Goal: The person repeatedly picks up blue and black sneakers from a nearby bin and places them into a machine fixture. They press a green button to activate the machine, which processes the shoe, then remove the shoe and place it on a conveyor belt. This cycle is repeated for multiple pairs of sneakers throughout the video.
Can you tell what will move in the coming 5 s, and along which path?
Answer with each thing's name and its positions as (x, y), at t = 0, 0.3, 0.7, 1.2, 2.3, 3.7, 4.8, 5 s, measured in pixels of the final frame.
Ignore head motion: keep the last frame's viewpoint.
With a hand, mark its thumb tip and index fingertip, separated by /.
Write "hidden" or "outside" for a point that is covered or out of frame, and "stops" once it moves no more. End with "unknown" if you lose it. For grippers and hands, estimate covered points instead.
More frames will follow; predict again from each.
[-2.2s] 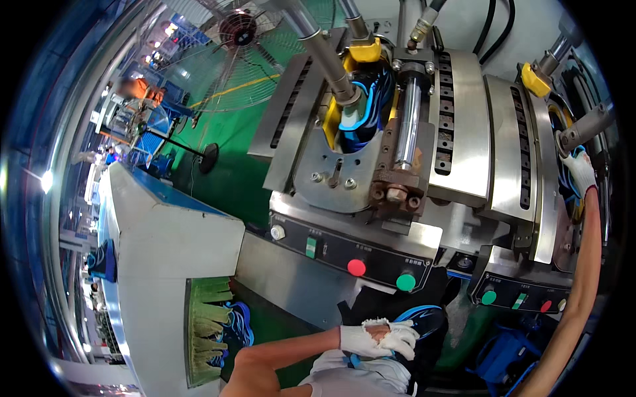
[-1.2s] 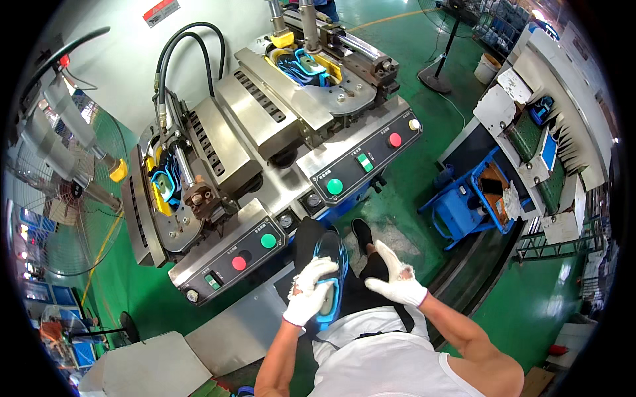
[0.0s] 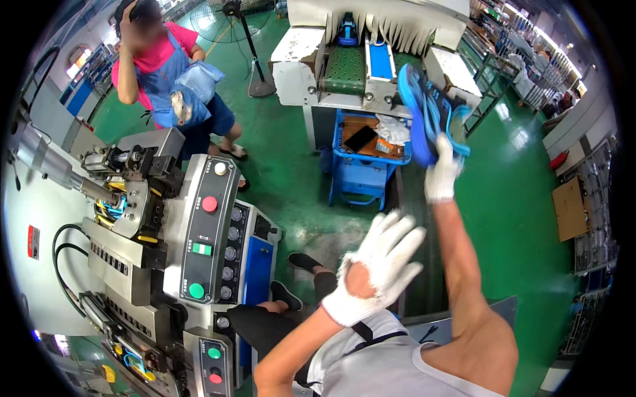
blue and black sneaker: (431, 114) (424, 70) (419, 58) (407, 62) (407, 62) hidden hidden hidden
blue and black sneaker: outside outside outside outside outside outside (263, 374) (265, 346)
left hand: (412, 269)/(417, 232) (321, 313)/(310, 297) (294, 321)/(285, 311) (270, 348)/(264, 340) (293, 376)/(293, 373) outside (219, 394)/(184, 382) (138, 365)/(122, 366)
right hand: (441, 135)/(440, 128) (425, 72)/(440, 73) (423, 74)/(442, 72) (285, 324)/(279, 320) (266, 374)/(260, 367) (268, 357)/(262, 354) (262, 385)/(240, 369) (264, 364)/(246, 345)

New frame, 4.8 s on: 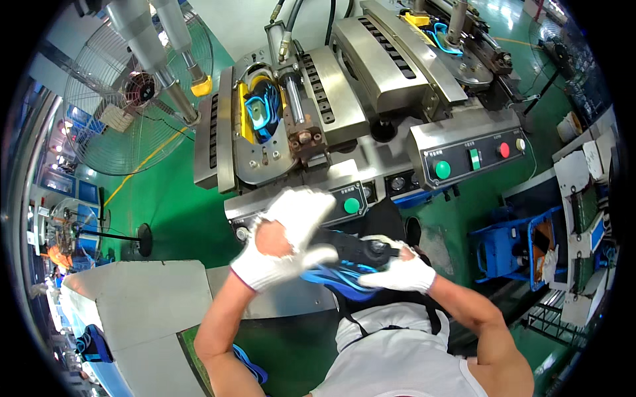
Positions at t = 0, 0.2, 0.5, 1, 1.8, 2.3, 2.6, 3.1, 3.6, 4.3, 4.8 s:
blue and black sneaker: (261, 107) (261, 107) (258, 122) (207, 121) (249, 288) (249, 292) (249, 290) (248, 290) (251, 295) (283, 285) (283, 276)
blue and black sneaker: (343, 266) (384, 259) (405, 264) (404, 236) (259, 106) (262, 110) (264, 110) (265, 111) (246, 99) stops
left hand: (325, 245)/(323, 199) (264, 121)/(240, 102) (264, 105)/(240, 98) (199, 131)/(173, 120) (267, 303)/(249, 300) (265, 309)/(248, 307) (264, 309)/(246, 307) (261, 306)/(242, 304) (257, 305)/(240, 303) (287, 296)/(278, 288) (304, 288)/(293, 282)
right hand: (362, 283)/(359, 247) (410, 277)/(395, 242) (433, 277)/(421, 234) (424, 269)/(418, 233) (256, 94)/(264, 92) (262, 104)/(270, 98) (263, 102)/(270, 97) (253, 105)/(267, 93) (333, 234)/(321, 199) (356, 255)/(355, 244) (317, 309)/(307, 274)

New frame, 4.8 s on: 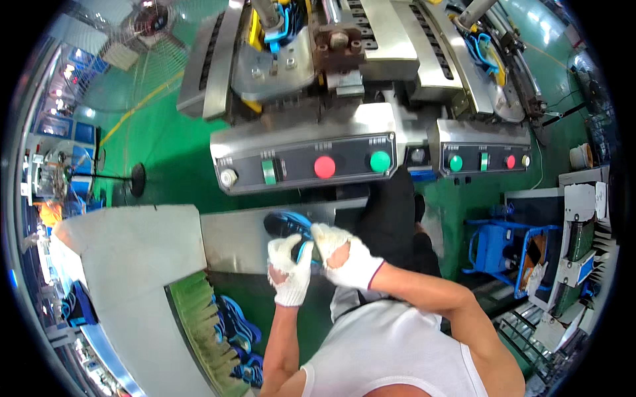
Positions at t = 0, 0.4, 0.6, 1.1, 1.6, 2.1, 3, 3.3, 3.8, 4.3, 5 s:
blue and black sneaker: (296, 234) (332, 232) (338, 241) (371, 242) (573, 251) (587, 243) hidden hidden (598, 237) stops
blue and black sneaker: hidden hidden hidden hidden hidden hidden (258, 368) (258, 368) (265, 365) (283, 345) (323, 257)
left hand: (310, 247)/(299, 239) (343, 247)/(333, 227) (292, 229)/(263, 211) (301, 202)/(351, 186) (386, 216)/(385, 208) (406, 229)/(400, 216) (289, 301)/(284, 298) (269, 370)/(262, 383) (253, 378)/(248, 387) (278, 358)/(275, 359) (294, 271)/(289, 267)
right hand: (319, 271)/(315, 232) (357, 255)/(360, 232) (359, 270)/(364, 237) (388, 277)/(395, 236) (566, 256)/(555, 263) (594, 236)/(599, 238) (368, 217)/(362, 207) (343, 220)/(347, 209) (353, 219)/(355, 207) (348, 222)/(350, 210) (299, 262)/(300, 252)

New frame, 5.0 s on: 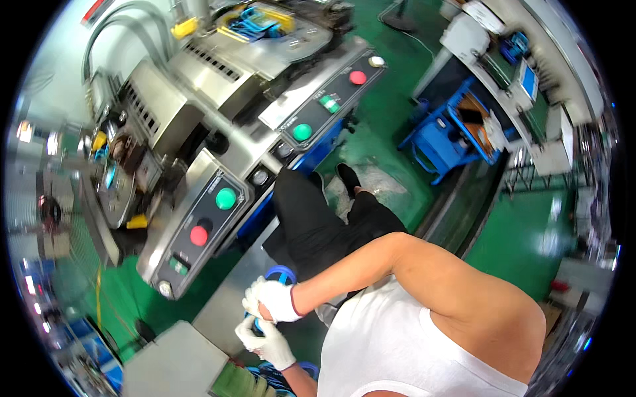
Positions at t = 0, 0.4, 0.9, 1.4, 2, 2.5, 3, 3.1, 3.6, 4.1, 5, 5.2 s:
blue and black sneaker: (253, 24) (253, 24) (253, 24) (259, 4) (312, 225) (305, 226) (298, 228) (295, 226) (305, 225) (393, 178) (548, 117) (540, 101)
blue and black sneaker: (272, 293) (293, 222) (374, 155) (384, 142) (280, 3) (263, 27) (248, 20) (247, 13) outside stops
left hand: (260, 320)/(255, 320) (350, 207)/(336, 172) (248, 15)/(223, 15) outside (322, 237)/(333, 221) (308, 263)/(323, 238) (306, 266)/(314, 243) (309, 263)/(313, 241) (316, 249)/(315, 227) (401, 178)/(395, 157) (394, 219)/(395, 196) (368, 216)/(366, 202)
right hand: (261, 310)/(256, 302) (324, 242)/(321, 219) (387, 183)/(389, 191) (396, 174)/(398, 182) (284, 1)/(315, 0) (245, 29)/(257, 19) (239, 24)/(251, 13) (235, 19)/(254, 11) (271, 153)/(264, 112) (389, 253)/(410, 188) (540, 113)/(551, 129) (541, 101)/(551, 119)

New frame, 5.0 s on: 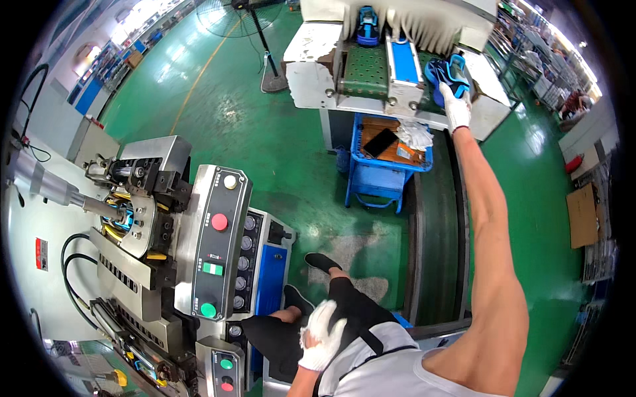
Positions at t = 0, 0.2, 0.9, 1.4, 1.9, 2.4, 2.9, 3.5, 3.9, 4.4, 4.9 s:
blue and black sneaker: (447, 79) (430, 63) (425, 47) (421, 37) stops
blue and black sneaker: (144, 375) (144, 375) (144, 375) (144, 375) (144, 375) (149, 363) (140, 388) outside outside outside outside
blue and black sneaker: hidden hidden outside outside outside (263, 346) (264, 335) (141, 383) (148, 347) (154, 354) (145, 385)
left hand: (343, 323)/(332, 306) (321, 332)/(314, 321) outside outside outside (148, 362)/(135, 370) (139, 388)/(130, 391) outside outside outside outside
right hand: (435, 86)/(459, 85) (430, 66)/(454, 69) (331, 251)/(328, 236) (279, 332)/(266, 326) outside (260, 342)/(253, 342) (286, 342)/(276, 336) (134, 373)/(131, 366) (146, 348)/(145, 340) (148, 354)/(145, 342) outside/(201, 391)

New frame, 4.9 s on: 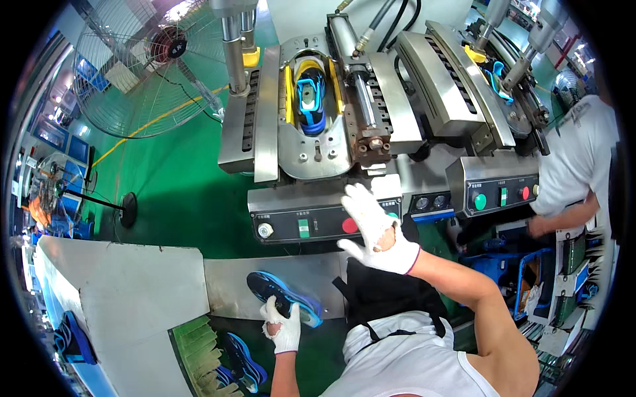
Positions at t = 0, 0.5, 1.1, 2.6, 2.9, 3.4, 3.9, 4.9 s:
blue and black sneaker: (284, 298) (316, 303) (439, 301) (587, 243) stops
blue and black sneaker: hidden hidden hidden hidden hidden outside outside (449, 297)
left hand: (295, 307)/(271, 299) (299, 292)/(297, 290) (435, 262)/(434, 255) (453, 282)/(456, 269) (386, 296)/(383, 289) outside outside (429, 299)/(437, 276)
right hand: (344, 237)/(346, 190) (356, 308)/(353, 264) (441, 334)/(450, 289) (595, 252)/(595, 259) (496, 256)/(495, 248) (368, 260)/(367, 250) (370, 256)/(371, 247) (407, 302)/(411, 280)

